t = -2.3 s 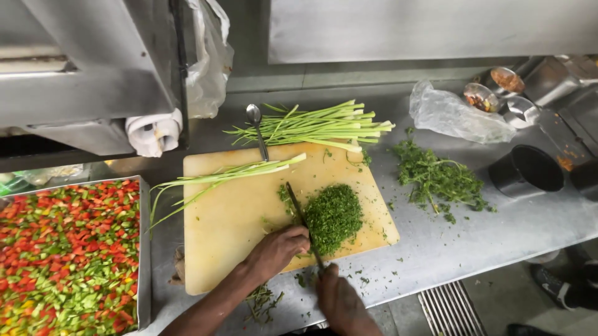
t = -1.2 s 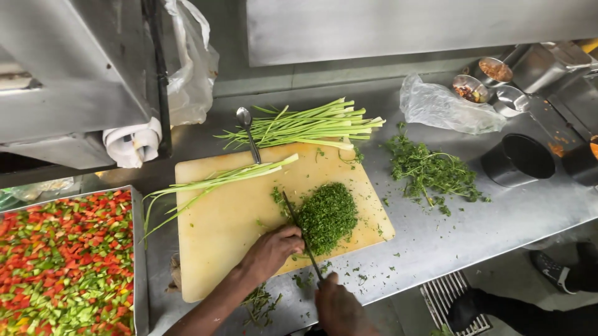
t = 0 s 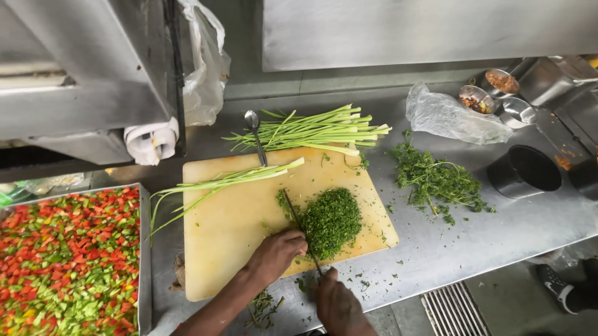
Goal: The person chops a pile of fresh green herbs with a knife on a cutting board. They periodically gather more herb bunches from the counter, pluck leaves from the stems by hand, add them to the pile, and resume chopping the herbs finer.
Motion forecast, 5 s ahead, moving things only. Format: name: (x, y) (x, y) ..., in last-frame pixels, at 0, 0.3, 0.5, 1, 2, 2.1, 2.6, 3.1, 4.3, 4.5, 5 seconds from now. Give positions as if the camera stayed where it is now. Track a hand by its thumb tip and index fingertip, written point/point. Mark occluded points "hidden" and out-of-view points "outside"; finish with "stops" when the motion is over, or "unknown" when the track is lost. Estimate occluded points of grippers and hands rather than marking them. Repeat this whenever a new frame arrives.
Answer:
long black-handled knife: (309, 249) (308, 245) (307, 249) (307, 249) (305, 248) (307, 249) (306, 248) (310, 250) (330, 242) (334, 243) (330, 239)
small bundle of herb stems: (302, 241) (302, 240) (299, 241) (300, 242) (299, 241) (297, 237) (297, 242) (299, 242) (261, 294) stops
left hand: (301, 248)/(303, 250) (297, 249)/(300, 252) (301, 252)/(299, 251) (297, 251)/(301, 254) (301, 255)/(298, 255) (299, 254)/(297, 253) (300, 256)/(295, 251) (300, 258)/(296, 255) (268, 283)/(265, 269) (285, 202)/(266, 179) (262, 232)/(261, 227)
right hand: (326, 282)/(338, 272) (322, 282)/(332, 265) (320, 285)/(333, 271) (333, 287)/(334, 272) (331, 284)/(333, 269) (322, 281)/(332, 269) (320, 278)/(331, 268) (321, 292)/(335, 274) (331, 280)/(338, 287) (333, 279)/(339, 288) (332, 278)/(337, 283)

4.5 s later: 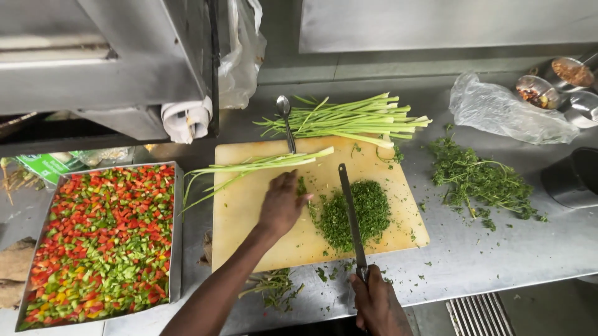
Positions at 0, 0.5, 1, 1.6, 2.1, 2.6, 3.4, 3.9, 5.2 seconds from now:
long black-handled knife: (357, 239) (356, 234) (355, 234) (340, 237) (334, 237) (340, 234) (358, 233) (418, 227) (502, 206)
pile of finely chopped herbs: (355, 215) (355, 215) (355, 215) (355, 215) (355, 215) (355, 215) (350, 213) (337, 213) (337, 213)
left hand: (310, 193)/(293, 169) (285, 221)/(284, 216) (319, 226)/(325, 214) (321, 234)/(322, 219) (322, 233)/(322, 232) (315, 235)/(314, 237) (333, 256)/(312, 196) (339, 201)/(315, 170) (338, 195)/(349, 185)
right hand: (353, 276)/(358, 285) (352, 274)/(357, 280) (351, 271)/(356, 275) (353, 276)/(355, 265) (344, 275)/(360, 262) (339, 272)/(354, 264) (352, 280)/(371, 265) (406, 266)/(412, 270) (499, 231)/(495, 220)

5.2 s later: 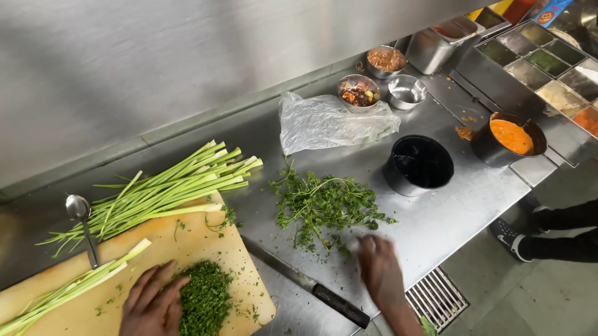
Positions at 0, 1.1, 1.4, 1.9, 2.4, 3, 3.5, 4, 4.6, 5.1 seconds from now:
bunch of leafy herb sprigs: (325, 203) (245, 265) (256, 262) (241, 277) (237, 270) (224, 256) (247, 261) (270, 261) (263, 267) (255, 256)
left hand: (175, 295)/(183, 276) (237, 303)/(229, 279) (248, 294)/(241, 274) (254, 287)/(257, 293) (252, 273)/(249, 289) (236, 257)/(248, 260) (254, 264)/(263, 274) (277, 275)/(243, 266) (261, 280)/(256, 275) (256, 271)/(264, 285)
right hand: (358, 249)/(351, 237) (287, 243)/(275, 228) (255, 275)/(252, 279) (246, 304)/(243, 296) (299, 245)/(299, 249) (307, 239)/(315, 222) (310, 250)/(302, 246) (286, 289)/(282, 279) (290, 259)/(286, 248) (282, 268)/(279, 273)

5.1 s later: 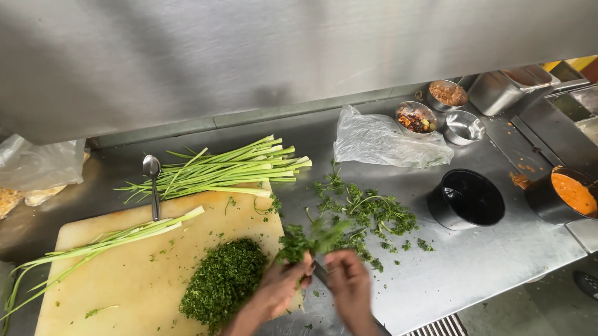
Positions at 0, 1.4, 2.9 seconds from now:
bunch of leafy herb sprigs: (301, 243) (309, 248) (271, 270)
left hand: (306, 253)/(308, 270) (330, 251)/(320, 233) (280, 271)/(283, 282)
right hand: (329, 259)/(325, 263) (326, 262)/(325, 264) (312, 296)/(309, 286)

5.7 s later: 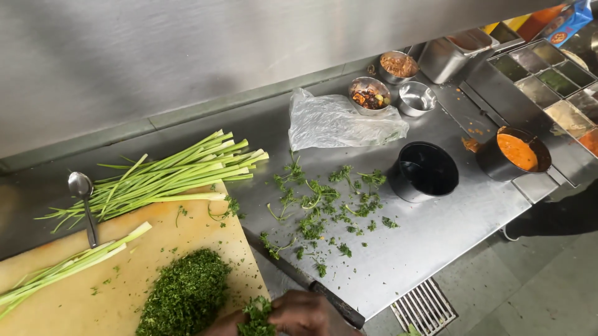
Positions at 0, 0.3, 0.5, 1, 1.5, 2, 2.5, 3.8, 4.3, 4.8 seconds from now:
bunch of leafy herb sprigs: (257, 318) (244, 304) (231, 298) (275, 289) (251, 263) (258, 266) (238, 280) (238, 281) (247, 306) (213, 296)
right hand: (275, 331)/(271, 322) (322, 208)/(322, 192) (337, 201)/(337, 201) (293, 293)/(282, 291) (349, 188)/(352, 189) (275, 295)/(272, 282) (364, 186)/(356, 178) (309, 242)/(307, 245) (266, 328)/(255, 321) (281, 255)/(280, 255)

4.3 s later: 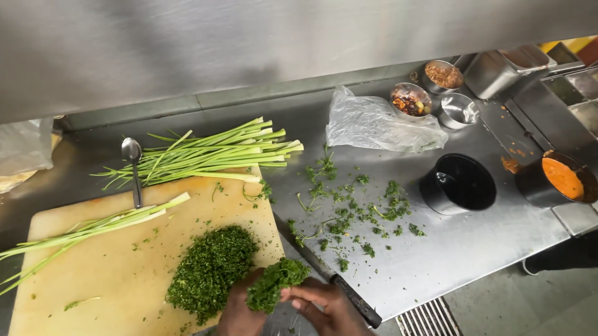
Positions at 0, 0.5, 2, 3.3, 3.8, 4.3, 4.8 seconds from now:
bunch of leafy herb sprigs: (276, 284) (247, 267) (273, 265) (248, 289) (250, 298) (253, 305) (278, 286)
left hand: (272, 298)/(264, 272) (262, 272)/(259, 274) (286, 270)/(285, 267) (264, 303)/(268, 304) unknown
right hand: (293, 307)/(284, 299) (313, 243)/(311, 243) (292, 264)/(289, 266) (267, 321)/(261, 302) outside/(262, 334) (353, 241)/(332, 235) (296, 293)/(294, 293)

